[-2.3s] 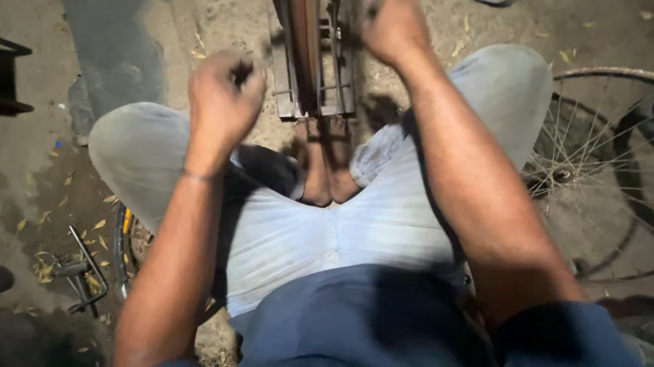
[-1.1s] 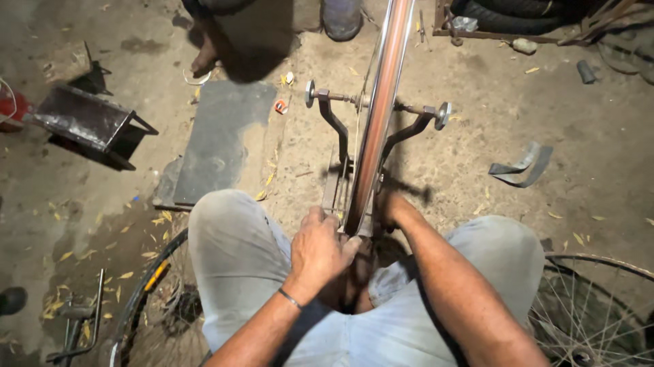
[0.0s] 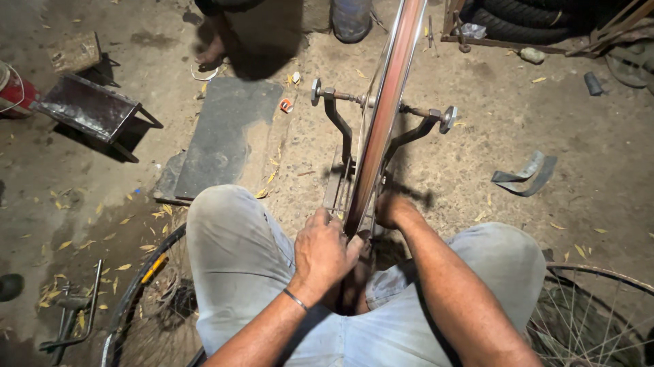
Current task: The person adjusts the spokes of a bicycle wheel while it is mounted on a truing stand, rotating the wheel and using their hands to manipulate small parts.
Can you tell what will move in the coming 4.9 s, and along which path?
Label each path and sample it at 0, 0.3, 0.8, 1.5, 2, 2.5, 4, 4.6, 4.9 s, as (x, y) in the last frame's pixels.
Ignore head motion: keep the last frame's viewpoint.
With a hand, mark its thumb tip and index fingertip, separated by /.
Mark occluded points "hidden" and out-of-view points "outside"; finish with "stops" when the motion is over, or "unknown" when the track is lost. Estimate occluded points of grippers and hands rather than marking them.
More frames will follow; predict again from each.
bicycle wheel with rusty rim: (384, 107) (384, 107) (382, 115) (375, 189) (374, 189) (371, 191) (369, 194) (379, 199) (364, 193)
round metal spoke wrench: hidden hidden (342, 191) (357, 179) (359, 187) (358, 191) (356, 193) (349, 189) (346, 187)
left hand: (359, 241)/(339, 234) (359, 239)/(341, 234) (374, 218)/(354, 197) (393, 215)/(370, 192) (392, 219)/(370, 200) (391, 224)/(370, 202) (384, 216)/(366, 202) (373, 226)/(357, 202) (364, 236)/(351, 209)

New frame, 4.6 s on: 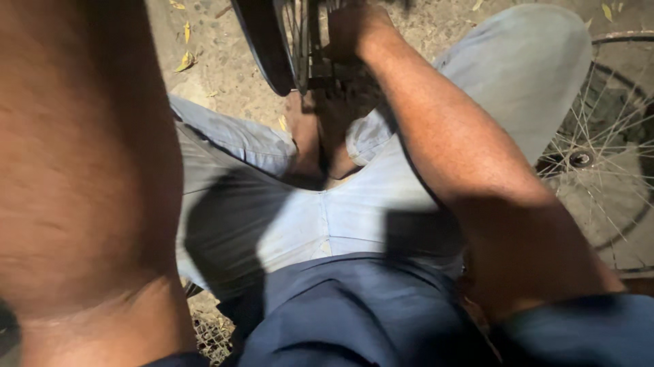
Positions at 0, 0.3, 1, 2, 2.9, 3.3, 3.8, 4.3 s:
bicycle wheel with rusty rim: (274, 36) (250, 35) (244, 35) (267, 15) outside outside (271, 12) outside
round metal spoke wrench: (212, 40) (213, 38) (215, 54) hidden (178, 2) outside hidden hidden
left hand: (281, 89)/(233, 61) (283, 106)/(242, 75) (274, 83)/(242, 76) outside outside outside (283, 53)/(286, 45) (265, 66)/(271, 46)
right hand: (329, 55)/(347, 43) (334, 56)/(342, 44) (328, 52)/(336, 40) (309, 83)/(317, 70) (307, 102)/(308, 77) (307, 103)/(306, 77) (316, 109)/(316, 83) (292, 114)/(307, 90)

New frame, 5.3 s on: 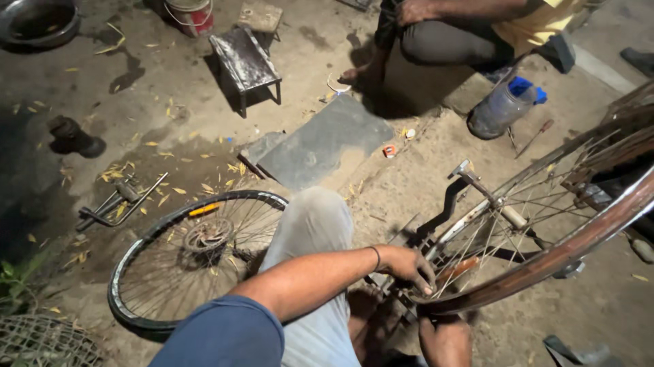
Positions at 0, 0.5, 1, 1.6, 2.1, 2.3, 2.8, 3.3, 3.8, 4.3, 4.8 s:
bicycle wheel with rusty rim: (542, 214) (553, 224) (543, 228) (547, 230) (543, 229) (543, 221) (541, 227) (544, 230) (545, 225) (543, 231) (542, 232)
round metal spoke wrench: hidden hidden hidden (413, 289) (412, 285) (411, 284) (411, 281) (417, 274) (415, 277) (413, 280) (411, 284)
left hand: (428, 292)/(431, 288) (423, 290)/(424, 284) (423, 286)/(424, 280) (402, 280)/(415, 284) (422, 266)/(435, 259) (422, 267)/(440, 260) (412, 286)/(419, 274) (414, 285)/(424, 274) (414, 272)/(425, 270) (419, 288)/(425, 274) (412, 287)/(413, 289)
right hand: (424, 314)/(428, 300) (420, 315)/(425, 306) (415, 315)/(422, 305) (416, 318)/(424, 309) (413, 312)/(418, 309) (411, 314)/(417, 313) (412, 318)/(420, 309) (412, 319)/(419, 306) (411, 319)/(418, 305) (413, 319)/(419, 305) (415, 319)/(424, 311)

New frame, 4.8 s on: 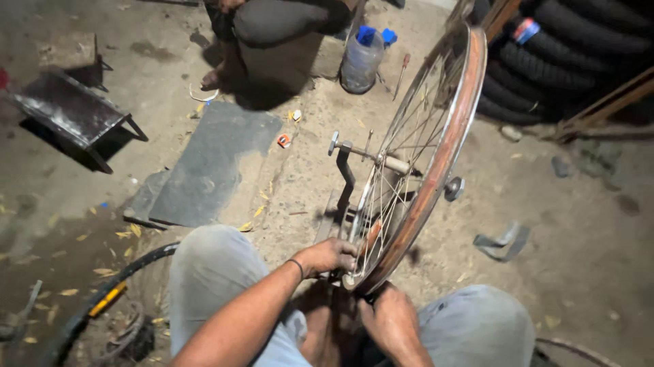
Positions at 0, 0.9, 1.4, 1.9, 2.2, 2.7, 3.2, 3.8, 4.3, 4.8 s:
bicycle wheel with rusty rim: (417, 165) (368, 213) (365, 219) (372, 220) (420, 177) (415, 173) (414, 169) (428, 171) (421, 170) (428, 165)
left hand: (352, 268)/(354, 268) (345, 254)/(349, 246) (353, 254)/(348, 248) (358, 266)/(363, 253) (357, 268)/(364, 257) (359, 267)/(369, 266) (360, 266)/(363, 260) (362, 261)/(365, 255) (362, 260)/(364, 253) (363, 265)/(360, 259)
right hand: (358, 303)/(363, 289) (363, 305)/(366, 300) (362, 302)/(365, 299) (361, 299)/(366, 294) (361, 294)/(364, 287) (361, 302)/(369, 293) (361, 303)/(370, 295) (363, 301)/(367, 292) (357, 292)/(362, 284) (355, 288)/(358, 279)

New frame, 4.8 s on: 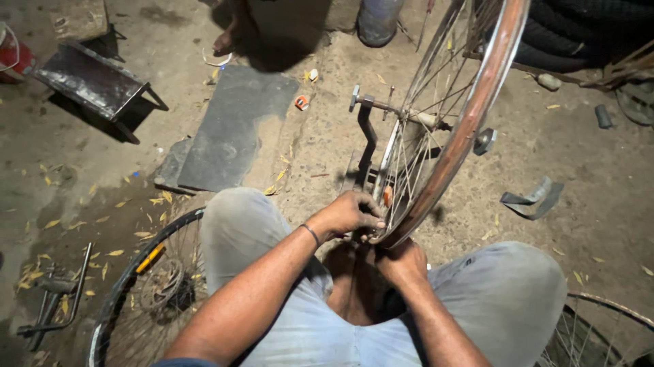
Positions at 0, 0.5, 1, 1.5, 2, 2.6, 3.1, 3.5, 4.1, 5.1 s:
bicycle wheel with rusty rim: (448, 120) (445, 118) (446, 121) (404, 188) (381, 187) (377, 176) (436, 137) (440, 141) (445, 138) (385, 191)
left hand: (382, 225)/(378, 219) (382, 227)/(384, 224) (387, 226)/(380, 223) (369, 218)/(369, 208) (355, 201)/(351, 192) (352, 225)/(357, 219) (372, 220)/(372, 214) (369, 224)/(372, 218) (372, 221)/(388, 212) (369, 222)/(369, 213)
right hand: (374, 247)/(377, 239) (376, 248)/(380, 240) (375, 248)/(380, 241) (384, 258)/(388, 262) (384, 267)/(393, 267) (382, 261)/(391, 259) (379, 265)/(391, 272) (386, 261)/(395, 264) stops

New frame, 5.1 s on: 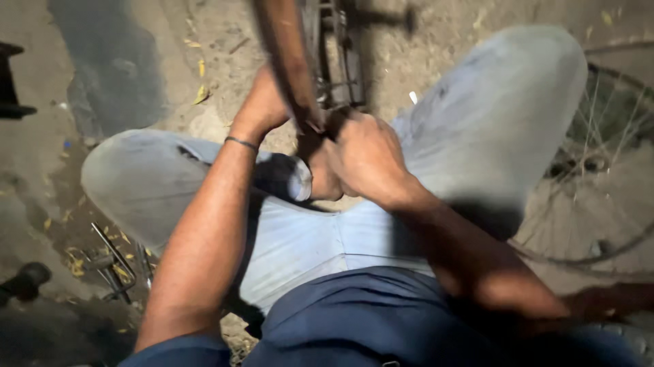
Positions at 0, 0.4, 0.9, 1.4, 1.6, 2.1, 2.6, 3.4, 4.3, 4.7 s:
bicycle wheel with rusty rim: (286, 56) (284, 48) (274, 37) outside outside outside outside outside outside outside
round metal spoke wrench: hidden hidden hidden hidden hidden hidden hidden (311, 100) (301, 106) (285, 103)
left hand: (307, 99)/(303, 87) (302, 87)/(303, 77) (295, 99)/(291, 90) (310, 87)/(305, 75) (303, 87)/(301, 76) (314, 102)/(319, 96) (311, 89)/(309, 75) (313, 105)/(315, 96) (309, 118)/(309, 103) (288, 97)/(281, 100)
right hand: (331, 145)/(341, 138) (335, 147)/(343, 136) (327, 152)/(341, 143) (325, 142)/(335, 137) (321, 135)/(337, 135) (325, 125)/(331, 116) (332, 138)/(332, 126) (334, 135)/(341, 122) (337, 133)/(342, 121) (327, 110)/(349, 109)

